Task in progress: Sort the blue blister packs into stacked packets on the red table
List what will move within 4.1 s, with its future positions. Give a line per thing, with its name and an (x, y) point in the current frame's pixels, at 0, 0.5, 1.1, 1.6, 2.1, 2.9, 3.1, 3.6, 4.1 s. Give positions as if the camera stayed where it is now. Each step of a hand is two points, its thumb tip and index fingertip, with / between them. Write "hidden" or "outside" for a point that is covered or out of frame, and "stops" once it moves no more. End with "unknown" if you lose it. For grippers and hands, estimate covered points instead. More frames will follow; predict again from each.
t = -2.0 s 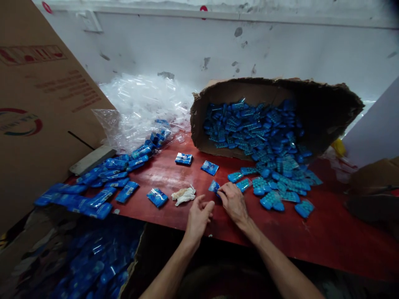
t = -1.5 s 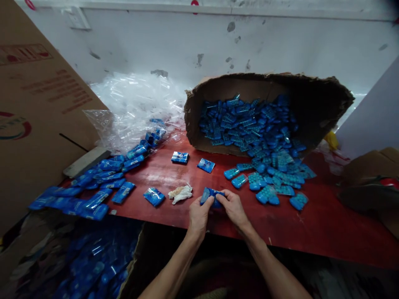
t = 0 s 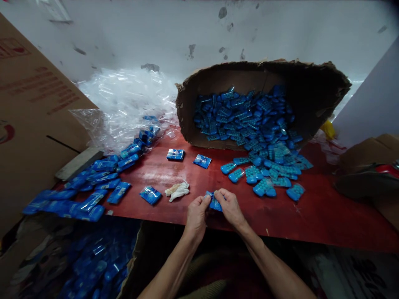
blue blister pack with teal beads: (236, 174) (236, 174) (236, 176) (230, 187) (230, 180) (228, 199) (227, 201) (223, 209) (216, 211)
left hand: (212, 196)/(211, 204) (208, 196)/(208, 198) (203, 196)/(206, 200) (203, 196)/(205, 203) (204, 198)/(206, 204) (204, 198)/(205, 204) (203, 198)/(204, 204) (205, 197)/(206, 205) (210, 199)/(209, 204)
right hand: (215, 192)/(218, 203) (220, 193)/(219, 185) (242, 181)/(233, 172) (233, 195)/(230, 183) (229, 187)/(225, 176) (231, 202)/(231, 186) (229, 205)/(232, 190) (224, 212)/(224, 201) (220, 218)/(216, 204)

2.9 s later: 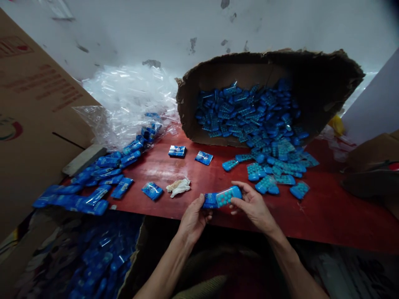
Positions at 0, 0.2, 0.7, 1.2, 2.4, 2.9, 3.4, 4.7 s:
blue blister pack with teal beads: (228, 196) (228, 198) (223, 206) (216, 208) (222, 211) (214, 209) hidden hidden
blue blister pack with teal beads: (230, 164) (230, 164) (230, 164) (230, 164) (230, 164) (230, 164) (230, 164) (221, 175)
stained white rag: (178, 187) (178, 187) (178, 187) (178, 187) (178, 187) (178, 187) (176, 189) (192, 187)
left hand: (205, 195)/(206, 201) (204, 195)/(204, 200) (206, 193)/(206, 201) (210, 195)/(209, 200) (221, 204)/(229, 207) (209, 205)/(216, 205) (134, 222)/(129, 217) (189, 192)/(192, 183)
right hand: (231, 199)/(232, 183) (230, 201)/(233, 186) (224, 209)/(225, 198) (220, 215)/(216, 201) (227, 216)/(218, 195) (224, 214)/(216, 197) (181, 196)/(182, 180) (221, 171)/(221, 170)

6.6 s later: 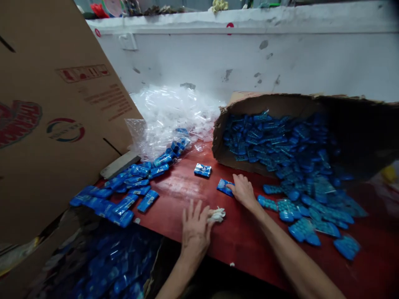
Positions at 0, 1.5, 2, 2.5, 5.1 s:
stack of blue wrapper sleeves: (226, 187) (243, 207) (255, 199) (255, 207) hidden
left hand: (206, 220)/(206, 208) (242, 199)/(239, 203) (252, 197)/(251, 201) unknown
right hand: (226, 185)/(229, 181) (248, 202)/(243, 198) (261, 198)/(254, 195) (263, 196)/(256, 195) (255, 210)/(248, 208)

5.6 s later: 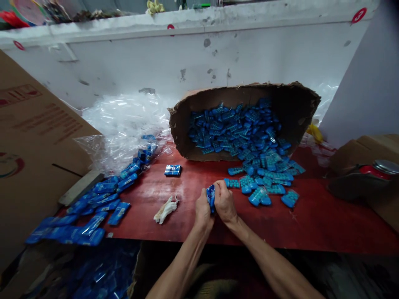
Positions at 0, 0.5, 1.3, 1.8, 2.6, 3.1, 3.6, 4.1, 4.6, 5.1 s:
stack of blue wrapper sleeves: (211, 198) (210, 194) (209, 189) (207, 188) (207, 192) (205, 198) (205, 195) stops
blue printed wrapper sleeve: hidden hidden hidden hidden hidden hidden (205, 201) (201, 207) (206, 211) (203, 215)
right hand: (214, 185)/(210, 186) (209, 192)/(207, 190) (213, 187)/(213, 184) (205, 200)/(200, 192) (214, 193)/(209, 189) (211, 197)/(210, 192) (212, 200)/(209, 198) (206, 208)/(205, 211) (210, 202)/(213, 211) (209, 196)/(210, 198)

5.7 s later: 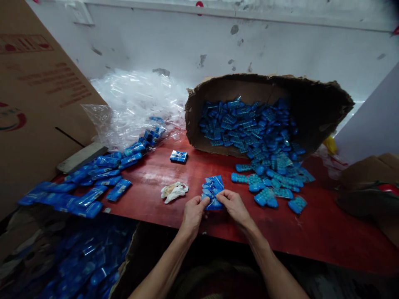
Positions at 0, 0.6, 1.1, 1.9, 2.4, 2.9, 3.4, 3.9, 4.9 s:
blue blister pack with teal beads: (240, 178) (237, 176) (238, 181) (231, 201) (229, 206) (229, 208) (231, 208) (226, 214) (218, 217)
blue printed wrapper sleeve: (212, 201) (213, 205) (211, 201) (211, 204) (209, 205) (208, 205) (210, 207) (215, 211) (214, 210)
left hand: (210, 197)/(209, 204) (208, 200)/(209, 208) (206, 199)/(207, 208) (204, 198)/(205, 208) (204, 198)/(205, 206) (203, 198)/(204, 205) (205, 200)/(208, 210) (209, 201)/(211, 207) (215, 207)/(219, 205)
right hand: (216, 196)/(216, 200) (237, 181)/(235, 174) (237, 181)/(236, 170) (236, 209)/(238, 192) (234, 214)/(238, 198) (234, 217)/(238, 200) (237, 217)/(240, 201) (228, 223)/(232, 205) (225, 228)/(228, 196)

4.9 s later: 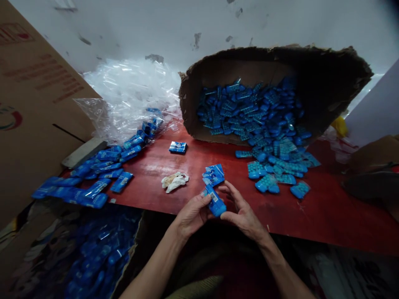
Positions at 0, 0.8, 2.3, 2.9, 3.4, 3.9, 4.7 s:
blue printed wrapper sleeve: hidden hidden hidden hidden (207, 175) (206, 178) (211, 185)
right hand: (222, 215)/(226, 184) (223, 215)/(223, 186) (219, 187)/(215, 178) (214, 176)/(213, 173) (217, 175)/(215, 176) (213, 179)/(214, 170) (213, 182)/(211, 184)

